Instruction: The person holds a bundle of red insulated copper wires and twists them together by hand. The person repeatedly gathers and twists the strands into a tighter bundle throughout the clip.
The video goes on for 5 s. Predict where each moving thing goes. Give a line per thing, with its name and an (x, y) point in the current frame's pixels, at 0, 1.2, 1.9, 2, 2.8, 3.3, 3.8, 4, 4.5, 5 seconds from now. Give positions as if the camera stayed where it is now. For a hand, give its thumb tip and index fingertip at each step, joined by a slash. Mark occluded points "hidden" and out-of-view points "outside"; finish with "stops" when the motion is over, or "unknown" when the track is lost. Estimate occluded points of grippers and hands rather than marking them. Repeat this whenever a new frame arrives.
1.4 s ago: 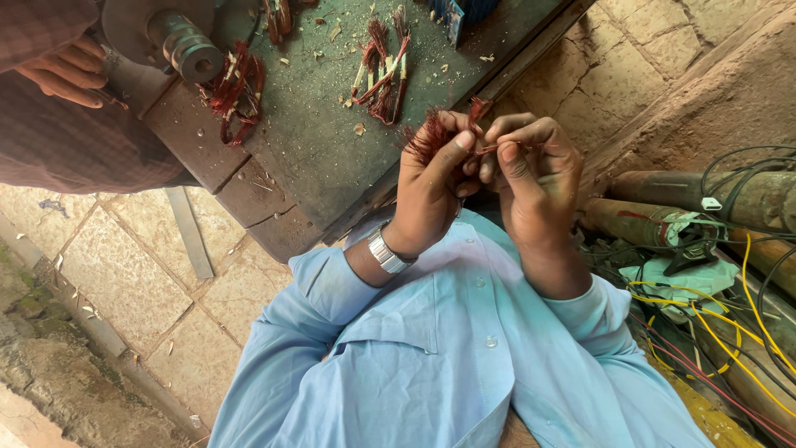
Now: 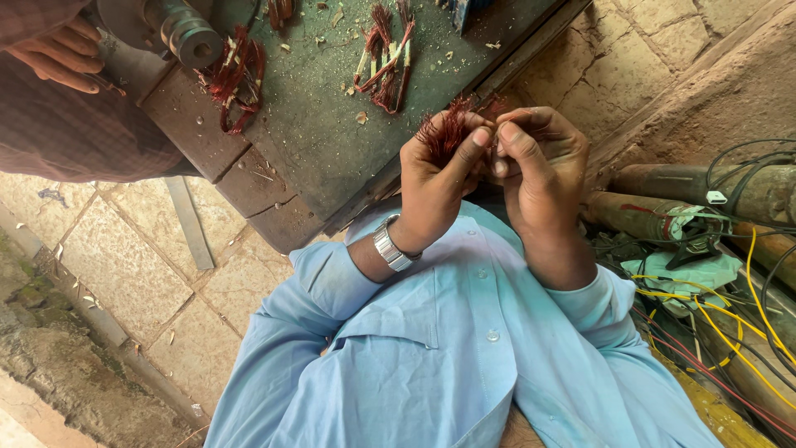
right hand: (511, 126)/(509, 119) (509, 126)/(506, 121) (506, 127)/(513, 109) (507, 125)/(515, 110) (511, 125)/(518, 95) (514, 118)/(511, 113) (513, 120)/(519, 104) (512, 116)/(516, 105) (522, 112)/(519, 105) (506, 119)/(510, 109)

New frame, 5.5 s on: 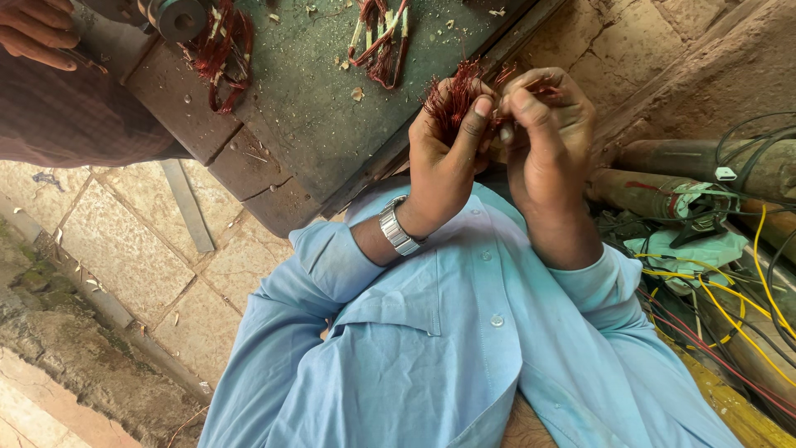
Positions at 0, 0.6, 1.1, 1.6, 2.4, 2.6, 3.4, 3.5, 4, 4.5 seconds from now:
left hand: (483, 104)/(491, 97) (493, 108)/(498, 100) (485, 102)/(491, 93) (496, 106)/(499, 104) (501, 109)/(500, 103) (498, 106)/(499, 101) (499, 109)/(499, 101) (496, 109)/(488, 97) (489, 107)/(493, 104) (478, 103)/(478, 97)
right hand: (522, 96)/(520, 91) (520, 92)/(521, 82) (532, 85)/(531, 80) (520, 95)/(530, 84) (524, 89)/(530, 81) (542, 93)/(542, 86) (521, 89)/(519, 86) (524, 89)/(522, 85) (508, 100)/(511, 81) (521, 90)/(519, 91)

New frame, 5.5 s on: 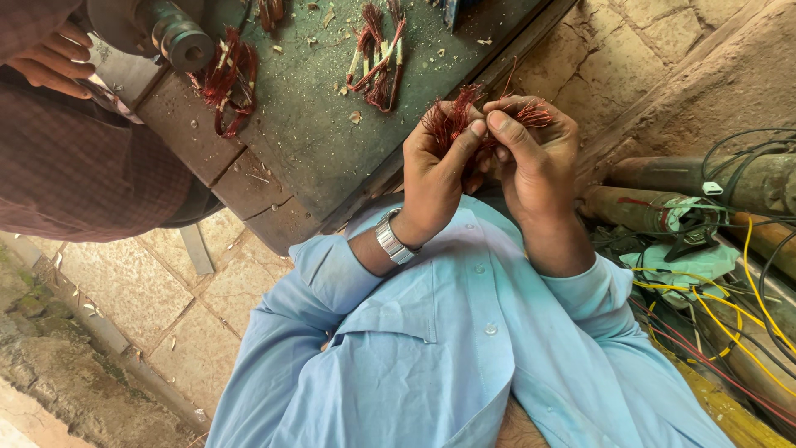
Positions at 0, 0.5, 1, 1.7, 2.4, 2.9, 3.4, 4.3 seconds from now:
bundle of red copper wires: (456, 123) (458, 123) (468, 123) (464, 128) (454, 114) (467, 116) (475, 133) (469, 119)
left hand: (476, 124)/(481, 122) (478, 122)/(480, 117) (487, 125)/(487, 120) (448, 99)/(456, 91) (467, 115)/(464, 96) (477, 125)/(482, 118) (466, 121)/(472, 111) (476, 128)/(479, 115)
right hand: (498, 117)/(496, 108) (507, 108)/(510, 122) (504, 110)/(502, 105) (520, 111)/(518, 109) (492, 126)/(493, 107) (505, 118)/(504, 100) (522, 108)/(519, 101) (512, 117)/(511, 100)

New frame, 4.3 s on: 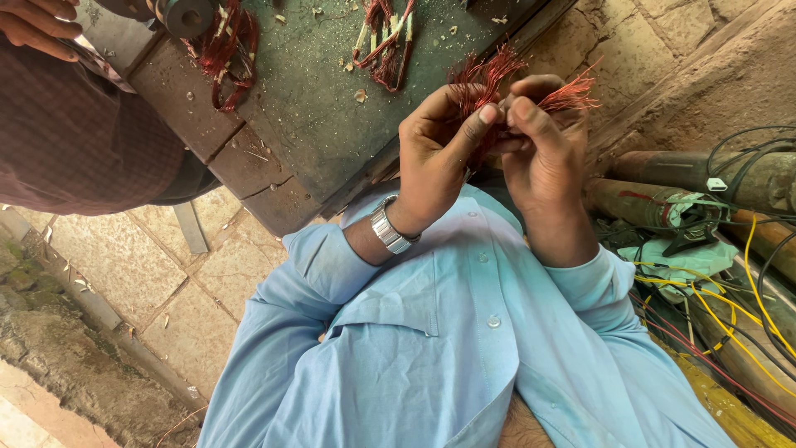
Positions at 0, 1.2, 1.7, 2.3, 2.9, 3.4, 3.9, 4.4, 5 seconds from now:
bundle of red copper wires: (479, 103) (483, 106) (485, 103) (478, 100) (477, 114) (471, 108) (484, 110) (498, 104) (500, 105)
left hand: (485, 113)/(489, 99) (493, 116)/(487, 110) (500, 118)/(490, 112) (480, 102)/(482, 95) (458, 92)/(461, 87) (454, 93)/(457, 87) (470, 92)/(474, 97) (491, 108)/(495, 102) (484, 105)/(486, 95)
right hand: (525, 102)/(523, 84) (512, 111)/(521, 89) (514, 106)/(514, 97) (514, 101)/(515, 93) (508, 99)/(496, 98) (525, 99)/(516, 83) (505, 122)/(505, 108) (517, 102)/(524, 83) (531, 90)/(531, 80)

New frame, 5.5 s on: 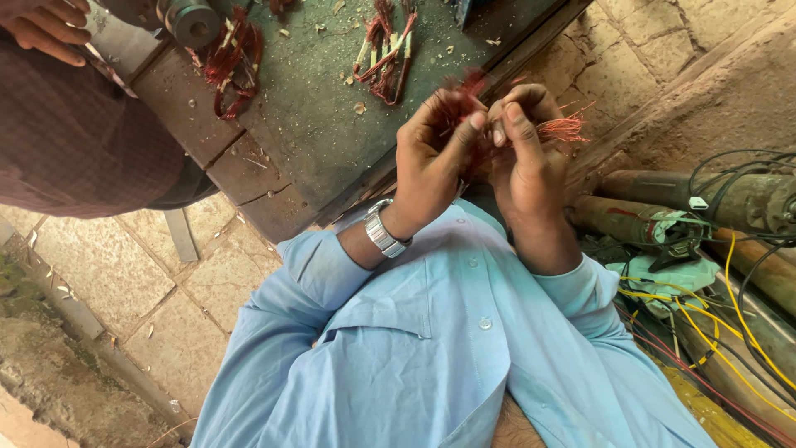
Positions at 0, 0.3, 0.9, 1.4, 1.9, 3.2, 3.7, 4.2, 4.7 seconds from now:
bundle of red copper wires: (484, 127) (479, 122) (475, 127) (483, 117) (489, 115) (489, 128) (478, 141) (481, 152) (486, 142)
left hand: (478, 116)/(481, 109) (481, 123)/(487, 114) (489, 133)/(489, 128) (483, 127)/(484, 119) (486, 124)/(489, 116) (482, 120)/(484, 114) (469, 117)/(474, 115) (455, 113)/(464, 113) (471, 113)/(484, 114)
right hand: (512, 110)/(514, 101) (513, 110)/(515, 100) (512, 111)/(518, 95) (507, 113)/(504, 106) (523, 121)/(524, 127) (523, 110)/(522, 103) (527, 119)/(524, 103) (543, 117)/(537, 108) (546, 106)/(543, 98)

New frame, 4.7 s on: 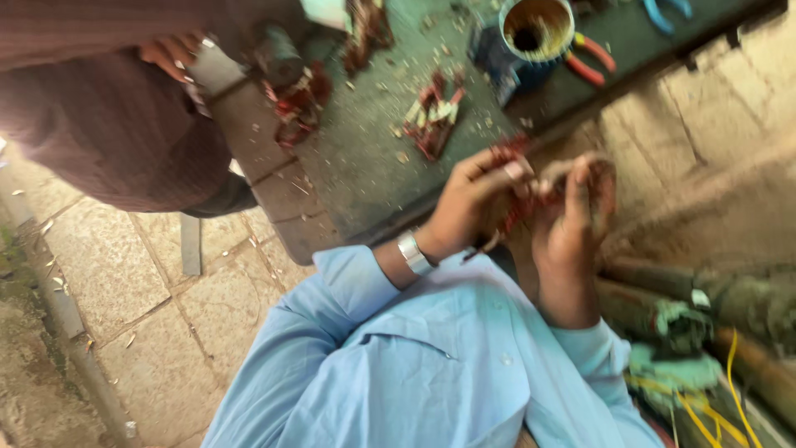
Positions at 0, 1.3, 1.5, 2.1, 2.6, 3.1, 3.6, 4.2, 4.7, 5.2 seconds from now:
bundle of red copper wires: (525, 194) (523, 198) (525, 195) (508, 196) (510, 200) (515, 197) (513, 193) (512, 190) (525, 188) (504, 186)
left hand: (515, 167)/(526, 170) (522, 201)/(509, 176) (523, 199)/(501, 181) (508, 176)/(479, 179) (517, 176)/(505, 196) (516, 187)/(515, 187) (518, 187)/(526, 191) (505, 171)/(515, 169) (517, 204)/(545, 136) (514, 190)/(526, 182)
right hand: (582, 171)/(579, 164) (588, 168)/(586, 160) (572, 173)/(568, 150) (536, 183)/(539, 175) (525, 186)/(534, 177) (533, 185)/(533, 182) (535, 180)/(533, 170) (537, 178)/(530, 174) (530, 175)/(536, 165) (522, 185)/(535, 170)

